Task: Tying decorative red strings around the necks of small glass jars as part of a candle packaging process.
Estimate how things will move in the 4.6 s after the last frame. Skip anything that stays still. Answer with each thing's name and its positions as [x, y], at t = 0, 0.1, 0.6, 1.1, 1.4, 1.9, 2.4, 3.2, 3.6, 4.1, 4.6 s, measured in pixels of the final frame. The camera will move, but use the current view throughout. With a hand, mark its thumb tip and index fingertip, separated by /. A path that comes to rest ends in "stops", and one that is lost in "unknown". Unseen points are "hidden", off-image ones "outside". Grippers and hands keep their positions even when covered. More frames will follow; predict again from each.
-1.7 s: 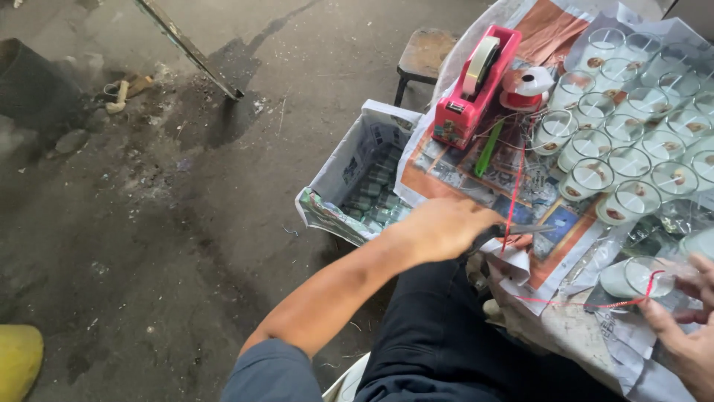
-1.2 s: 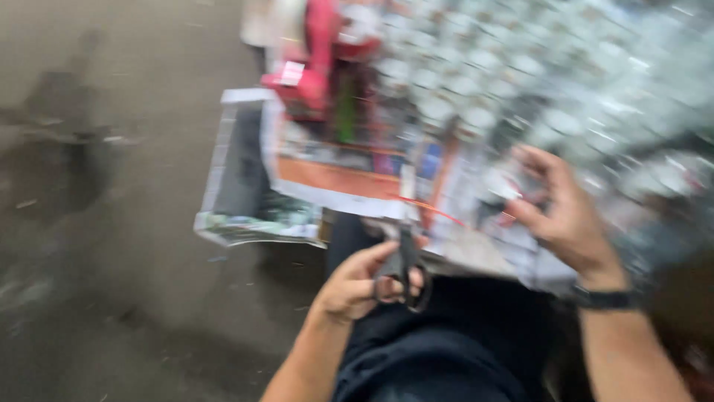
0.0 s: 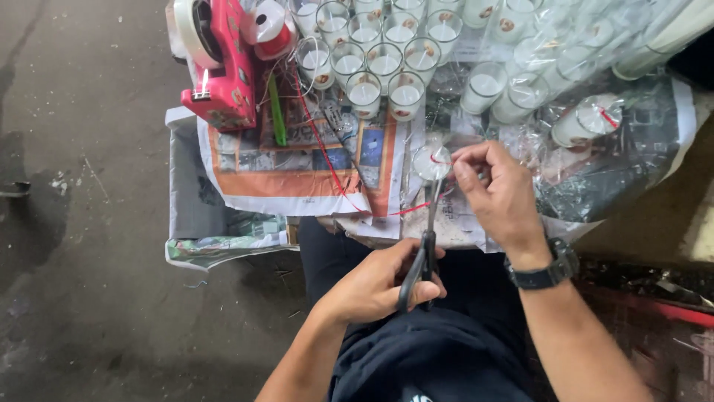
black-handled scissors: [428, 243] [434, 244] [443, 213] [441, 206] [442, 200] [443, 197] [346, 187] [388, 164] [398, 167] [402, 164] [404, 162]
thin red ribbon: [408, 210] [412, 212] [404, 215] [357, 209] [357, 208] [354, 208] [420, 204] stops
left hand: [440, 290]/[440, 261] [447, 290]/[444, 261] [457, 255]/[455, 233] [455, 247]/[454, 221] [452, 242]/[451, 216] [454, 246]/[443, 207] [326, 235]/[328, 174] [351, 183]/[367, 145] [363, 184]/[377, 154] [362, 184]/[378, 152] [366, 182]/[375, 167]
right hand: [457, 163]/[458, 165] [464, 165]/[461, 171] [463, 171]/[463, 173] [456, 177]/[459, 175] [457, 179]/[458, 182] [460, 179]/[461, 184] [428, 163]/[412, 123] [452, 152]/[432, 127] [436, 146]/[435, 144] [439, 145]/[437, 147] [439, 141]/[441, 143]

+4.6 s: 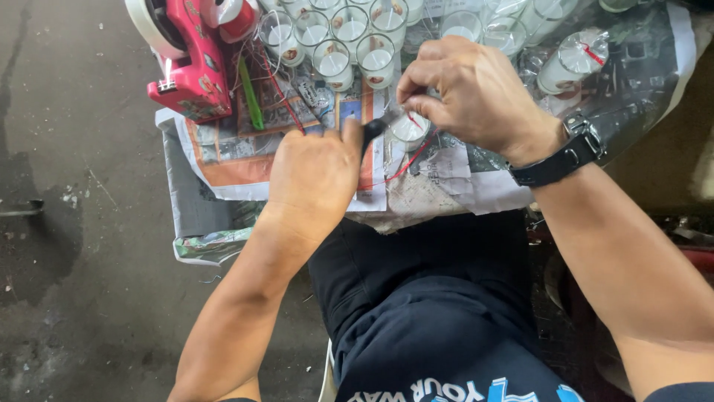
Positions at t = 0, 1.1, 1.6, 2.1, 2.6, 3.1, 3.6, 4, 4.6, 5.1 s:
black-handled scissors: [375, 127] [343, 145] [332, 138] stops
wrapped glass candle with red tie: [409, 127] [642, 6] [603, 17] stops
glass candle in clear wrap: [503, 37] [503, 37] [503, 37] [495, 64] [409, 115] [422, 117] stops
left hand: [340, 153]/[347, 136] [331, 184]/[322, 135] [317, 178]/[316, 128] [297, 144]/[303, 143] [337, 164]/[341, 149] [321, 201]/[330, 191] [398, 166]/[392, 158] [388, 171]/[371, 172] [380, 160]/[371, 168] [373, 159]/[368, 149]
right hand: [407, 100]/[409, 102] [634, 18]/outside [633, 0]/outside [512, 41]/[513, 48] [430, 125]/[426, 109] [444, 129]/[449, 112] [457, 142]/[453, 117] [485, 132]/[489, 123] [589, 70]/[582, 70] [408, 139]/[433, 80]

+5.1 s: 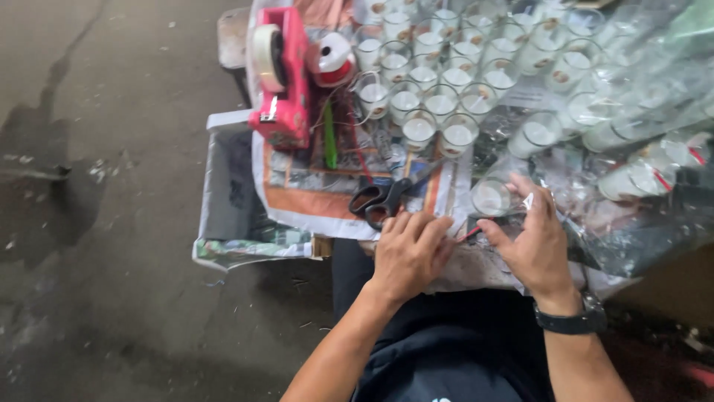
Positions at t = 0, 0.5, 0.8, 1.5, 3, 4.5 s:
thin pale string: hidden hidden [357, 108] [326, 74] hidden [394, 188]
left hand: [451, 234]/[449, 224] [369, 152]/[359, 142] [351, 103]/[351, 108] [281, 50]/[292, 42] [398, 120]/[394, 121] [468, 195]/[473, 167]
right hand: [481, 219]/[516, 174] [489, 224]/[515, 183] [504, 225]/[519, 198] [566, 219]/[564, 208] [574, 95]/[583, 108] [479, 231]/[501, 174]

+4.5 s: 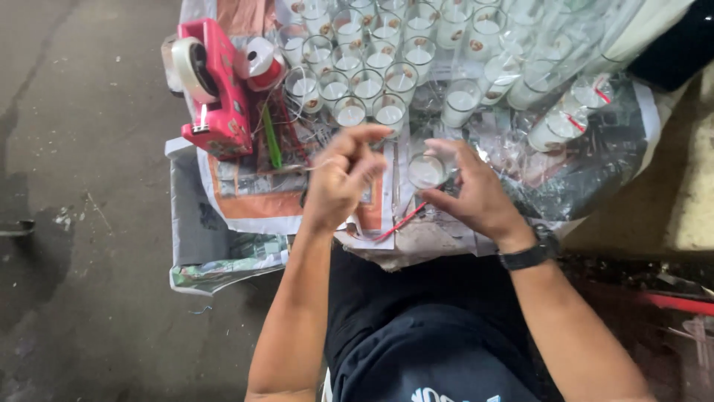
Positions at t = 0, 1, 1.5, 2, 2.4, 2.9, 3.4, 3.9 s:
glass candle in clear wrap: [427, 171] [424, 172] [432, 187] [433, 186] [427, 188] [429, 189] [434, 193] [434, 194]
thin pale string: [318, 166] [372, 197] [383, 215] [393, 210] [385, 207] hidden hidden hidden
left hand: [389, 161]/[388, 133] [427, 190]/[417, 150] [432, 176]/[432, 170] [427, 173]/[427, 173] [424, 170]/[423, 173] [431, 176]/[425, 179] [430, 184]/[425, 180] [429, 186]/[426, 178]
right hand: [414, 196]/[427, 139] [430, 189]/[427, 145] [429, 168]/[433, 164] [442, 168]/[439, 164] [435, 175]/[433, 164] [434, 186]/[436, 171] [436, 179]/[434, 176] [439, 182]/[437, 179]

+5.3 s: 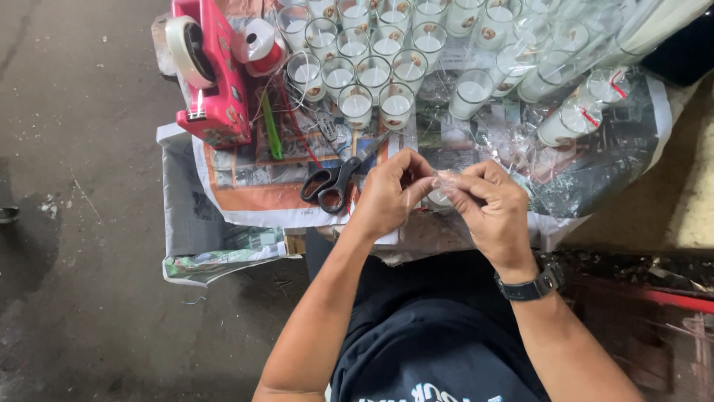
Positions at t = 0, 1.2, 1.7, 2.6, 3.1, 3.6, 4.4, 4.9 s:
glass candle in clear wrap: [440, 197] [447, 226] [483, 235] [464, 222] [444, 246] [452, 202] [497, 146] [484, 144]
thin pale string: [430, 179] [431, 206] [458, 218] [427, 211] [462, 217] [488, 232] [496, 204] [484, 199]
left hand: [435, 182]/[435, 175] [425, 176]/[414, 183] [435, 224]/[435, 223] [396, 179]/[387, 191] [459, 203]/[439, 207] [463, 260]/[471, 265] [477, 231]/[484, 218] [493, 219]/[491, 206]
right hand: [443, 184]/[439, 174] [450, 224]/[443, 222] [501, 223]/[484, 222] [468, 225]/[456, 220] [445, 231]/[446, 236] [514, 194]/[500, 196] [527, 190]/[526, 200] [508, 188]/[509, 191]

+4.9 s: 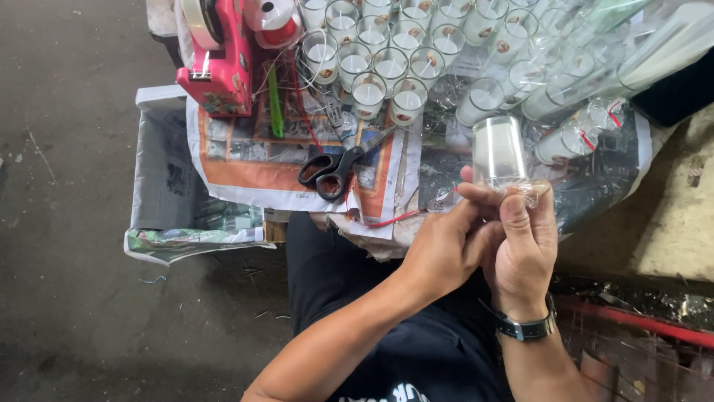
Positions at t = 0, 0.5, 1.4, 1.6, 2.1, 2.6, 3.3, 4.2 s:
glass candle in clear wrap: [499, 152] [452, 199] [445, 184] [446, 191] [444, 196] [453, 193] [437, 192] [437, 192]
thin pale string: [491, 205] [463, 209] [438, 207] [440, 193] [443, 178] [443, 153] [459, 179] [442, 167]
left hand: [498, 226]/[494, 214] [448, 234]/[440, 243] [438, 243]/[424, 236] [429, 207]/[433, 223] [445, 179]/[448, 175] [453, 187]/[453, 187] [446, 173]/[440, 170] [434, 169]/[437, 177]
right hand: [518, 197]/[517, 201] [472, 187]/[475, 196] [452, 191]/[437, 183] [442, 191]/[438, 184] [440, 177]/[437, 180] [438, 173]/[446, 180] [450, 171]/[450, 177] [460, 173]/[447, 172]

